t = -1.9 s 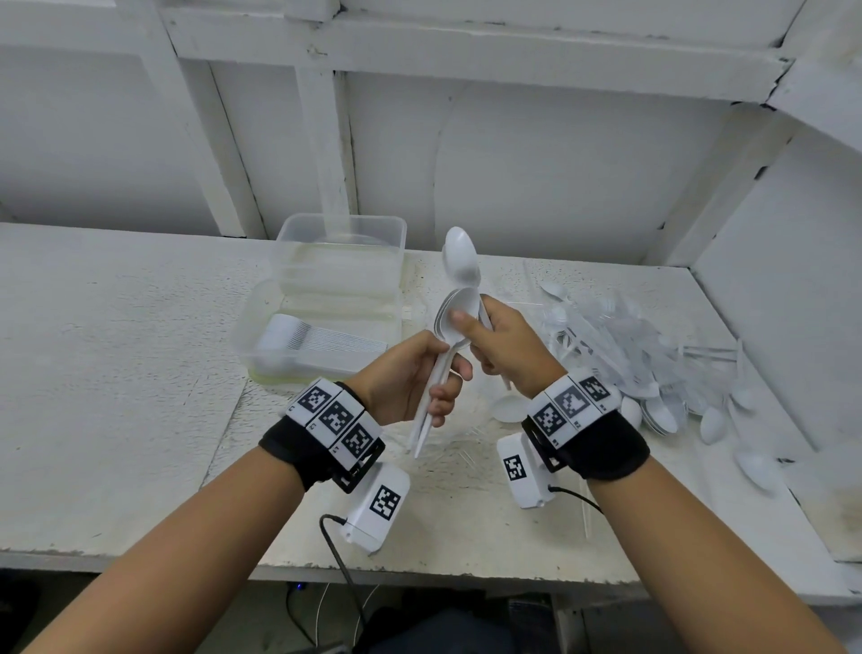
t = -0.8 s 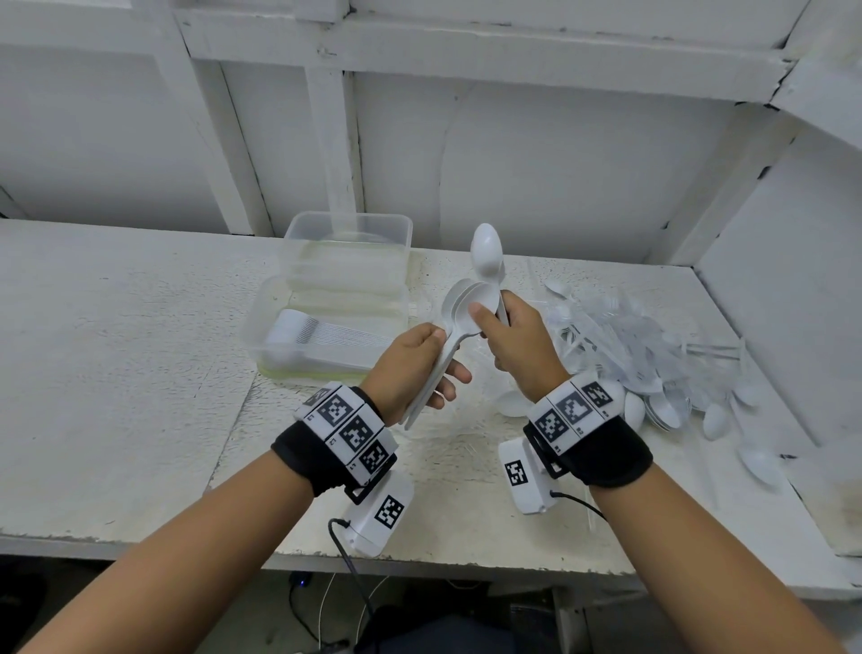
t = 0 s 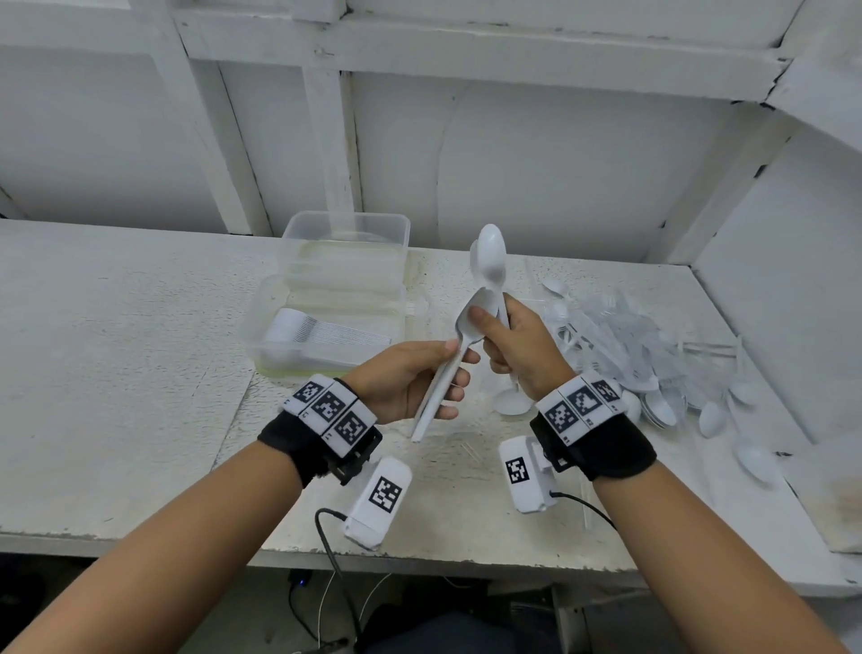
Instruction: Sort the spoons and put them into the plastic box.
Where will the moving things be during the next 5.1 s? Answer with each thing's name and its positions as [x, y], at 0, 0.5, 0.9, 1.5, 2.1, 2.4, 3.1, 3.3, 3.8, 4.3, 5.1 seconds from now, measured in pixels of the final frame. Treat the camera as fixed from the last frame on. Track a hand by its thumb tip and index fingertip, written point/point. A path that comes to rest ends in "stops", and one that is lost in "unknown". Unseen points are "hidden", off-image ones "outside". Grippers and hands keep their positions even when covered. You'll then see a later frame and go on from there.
stack of white plastic spoons: [453, 359] [458, 363] [453, 361] [449, 366] [455, 369] [446, 351] [438, 341] [438, 342] [436, 341] [425, 321] [325, 285]
few white plastic spoons: [494, 276] [495, 281] [493, 282] [490, 280] [484, 278] [476, 285] hidden hidden hidden hidden hidden
left hand: [462, 342]/[479, 362] [459, 345]/[488, 367] [454, 332]/[476, 354] [450, 345]/[478, 360] [461, 349]/[488, 358] [449, 330]/[463, 339] [441, 329]/[457, 335] [441, 330]/[456, 336] [442, 329]/[456, 335] [437, 318]/[448, 334] [254, 282]/[250, 289]
right hand: [472, 307]/[479, 318] [473, 309]/[483, 322] [476, 308]/[483, 322] [473, 305]/[469, 301] [460, 307]/[456, 291] [483, 303]/[480, 297] [448, 334]/[438, 323] [453, 336]/[444, 321] [453, 333]/[441, 324] [433, 344]/[426, 315] [349, 285]/[338, 273]

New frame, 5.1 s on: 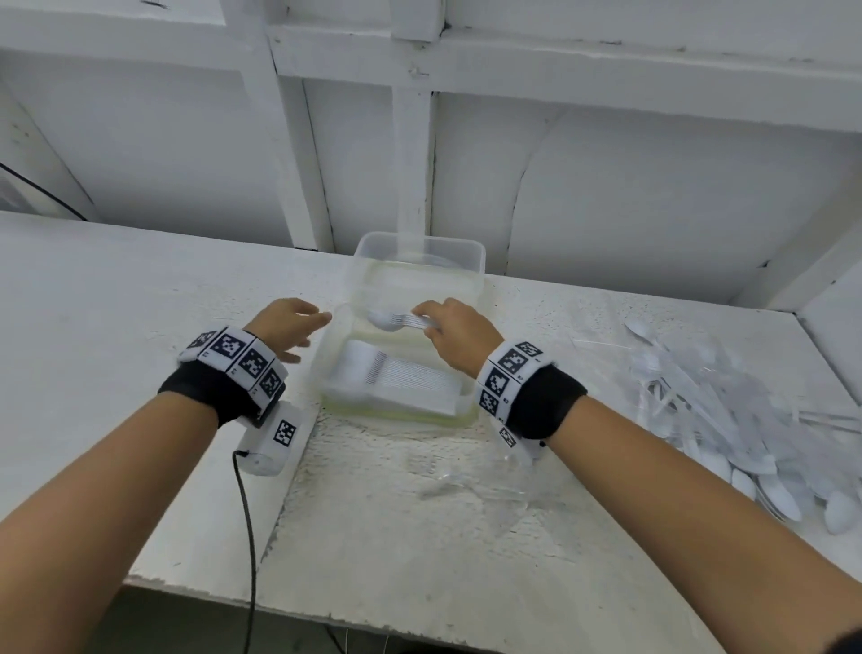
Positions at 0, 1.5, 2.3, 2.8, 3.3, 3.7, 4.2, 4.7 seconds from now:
small bunch of white plastic spoons: hidden hidden hidden [578, 391] [578, 381] [601, 394] [596, 397] [695, 471]
bunch of white plastic spoons: hidden hidden hidden hidden [834, 416] [714, 500] [679, 507] [854, 415]
left hand: [330, 314]/[322, 318] [392, 296]/[398, 294] [605, 455]/[597, 451] [570, 341]/[586, 356] [612, 355]/[608, 342] [617, 372]/[615, 364] [609, 408]/[616, 395] [687, 479]/[681, 470]
right hand: [428, 323]/[415, 308] [500, 332]/[486, 322] [681, 491]/[662, 468] [646, 520]/[654, 505] [839, 399]/[837, 389] [726, 502]/[700, 470] [696, 537]/[701, 526] [858, 398]/[815, 405]

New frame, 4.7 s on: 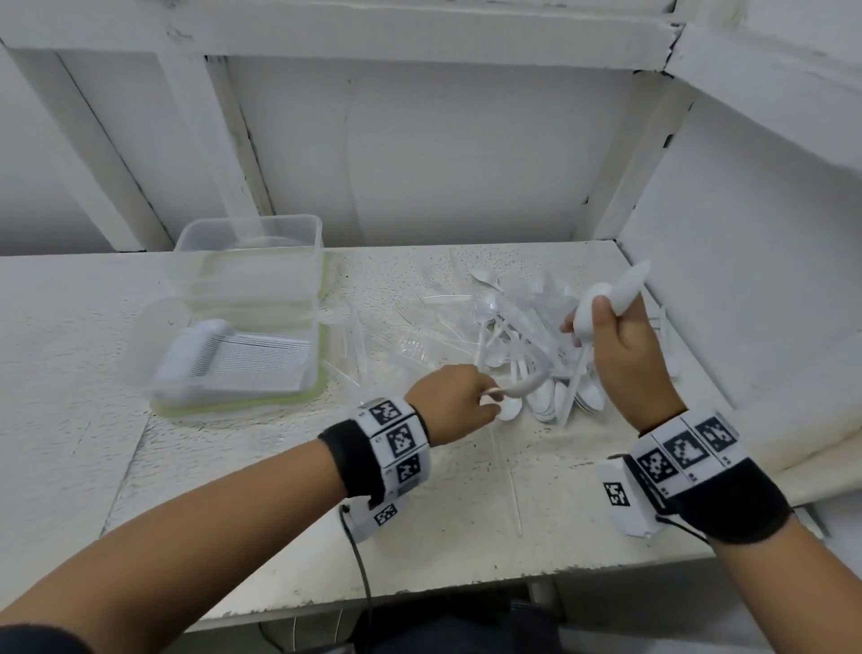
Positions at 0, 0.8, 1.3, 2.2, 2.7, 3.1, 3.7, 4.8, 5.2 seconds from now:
small bunch of white plastic spoons: [509, 388] [447, 320] [369, 316] [457, 326] [563, 398] [565, 404] [471, 325] [331, 354] [345, 351]
bunch of white plastic spoons: [601, 307] [571, 331] [507, 408] [576, 324] [545, 285] [538, 298] [543, 249] [407, 307] [420, 298]
left hand: [500, 397]/[502, 390] [451, 323]/[450, 340] [367, 290]/[381, 298] [478, 353]/[462, 336] [536, 399]/[538, 389] [554, 409]/[534, 391] [497, 377]/[479, 376] [343, 315]/[370, 350] [346, 327]/[369, 355]
right hand: [595, 292]/[580, 307] [551, 342]/[542, 332] [522, 409]/[506, 382] [566, 329]/[562, 321] [553, 297]/[547, 281] [552, 311]/[538, 295] [528, 259]/[516, 255] [370, 331]/[376, 330] [381, 310]/[390, 323]

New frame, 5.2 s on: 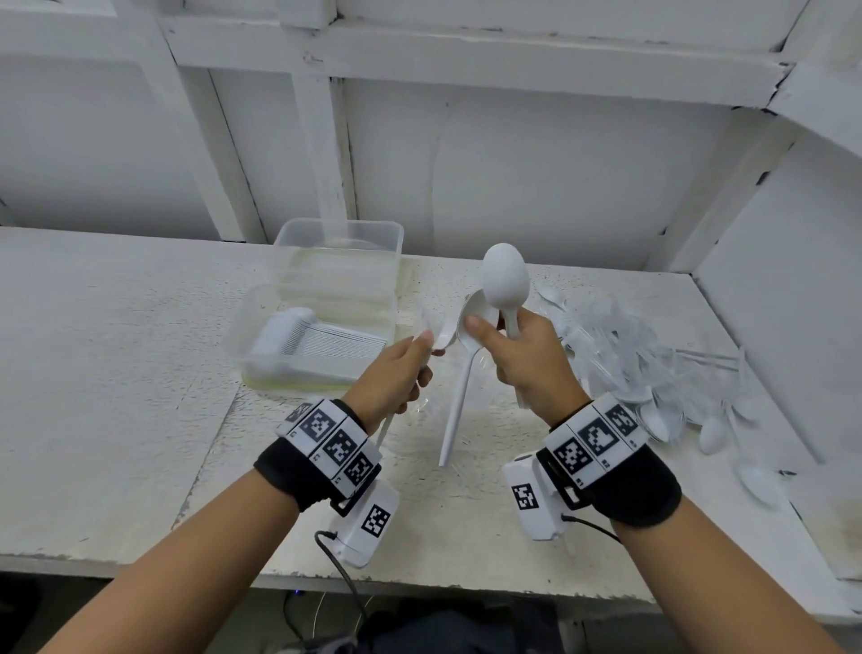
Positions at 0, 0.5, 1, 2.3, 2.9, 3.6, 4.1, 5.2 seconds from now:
small bunch of white plastic spoons: [426, 348] [422, 336] [410, 327] [432, 373] hidden hidden hidden hidden
bunch of white plastic spoons: [508, 305] [504, 315] [516, 303] [462, 307] [449, 368] [456, 349] [422, 319] [380, 290]
left hand: [431, 325]/[446, 354] [440, 326]/[436, 331] [415, 300]/[428, 321] [423, 308]/[442, 314] [425, 289]/[446, 309] [436, 300]/[440, 320] [402, 278]/[410, 297] [307, 315]/[303, 319]
right hand: [468, 313]/[477, 325] [470, 320]/[489, 344] [489, 312]/[491, 330] [456, 324]/[459, 302] [451, 351]/[438, 333] [463, 362]/[447, 321] [447, 339]/[438, 314] [401, 301]/[390, 283]

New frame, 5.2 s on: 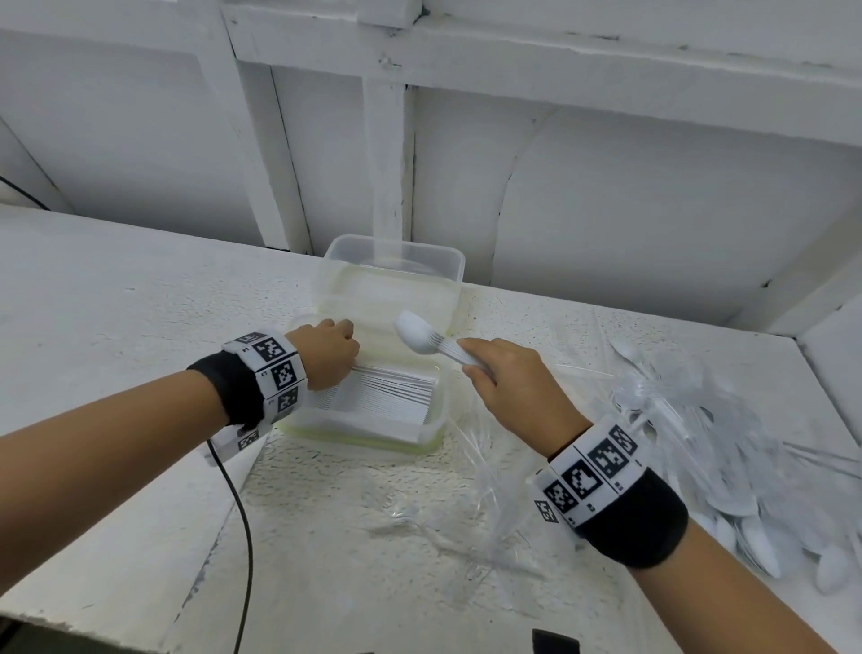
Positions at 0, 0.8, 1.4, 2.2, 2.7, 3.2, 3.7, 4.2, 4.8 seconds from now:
bunch of white plastic spoons: [440, 344] [367, 347] hidden hidden hidden hidden hidden hidden hidden
left hand: [351, 353]/[346, 353] [335, 350]/[345, 352] [318, 308]/[324, 310] [292, 326]/[294, 323] [474, 333]/[479, 330] [633, 430]/[625, 416] [602, 452]/[598, 432] [590, 436]/[561, 440] [593, 443]/[563, 433]
right hand: [464, 361]/[452, 334] [403, 343]/[389, 336] [385, 360]/[375, 355] [408, 349]/[399, 337] [639, 420]/[631, 407] [701, 466]/[707, 427] [673, 477]/[667, 437] [709, 475]/[706, 439] [628, 457]/[623, 430]

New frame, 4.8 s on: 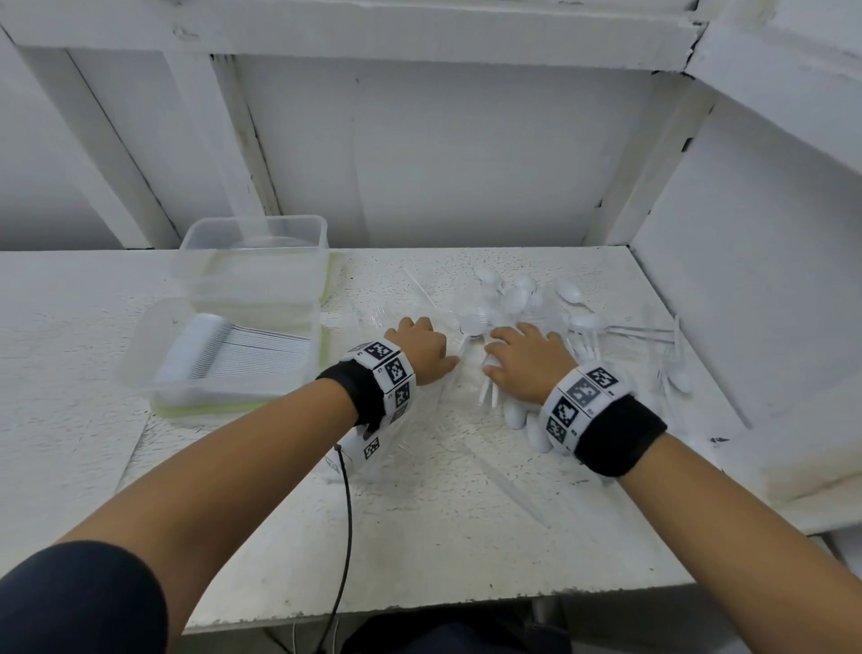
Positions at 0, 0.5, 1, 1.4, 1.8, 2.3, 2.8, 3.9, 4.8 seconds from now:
white plastic spoon: hidden hidden [424, 320] [411, 347] [425, 316] [473, 349] [381, 326] [372, 329] [460, 344]
white plastic spoon: hidden hidden hidden [467, 362] [495, 354] [505, 348] [486, 336] [479, 272] [513, 357]
left hand: [456, 358]/[436, 359] [457, 355]/[439, 364] [419, 354]/[416, 365] [403, 363]/[403, 361] [409, 355]/[415, 361] [472, 376]/[461, 393] [384, 349]/[391, 356] [374, 352]/[383, 360] [457, 376]/[444, 388]
right hand: [484, 362]/[484, 344] [497, 346]/[494, 345] [446, 373]/[444, 370] [465, 370]/[465, 345] [511, 368]/[503, 375] [506, 370]/[498, 364] [491, 340]/[477, 338] [482, 304]/[471, 304] [531, 374]/[528, 389]

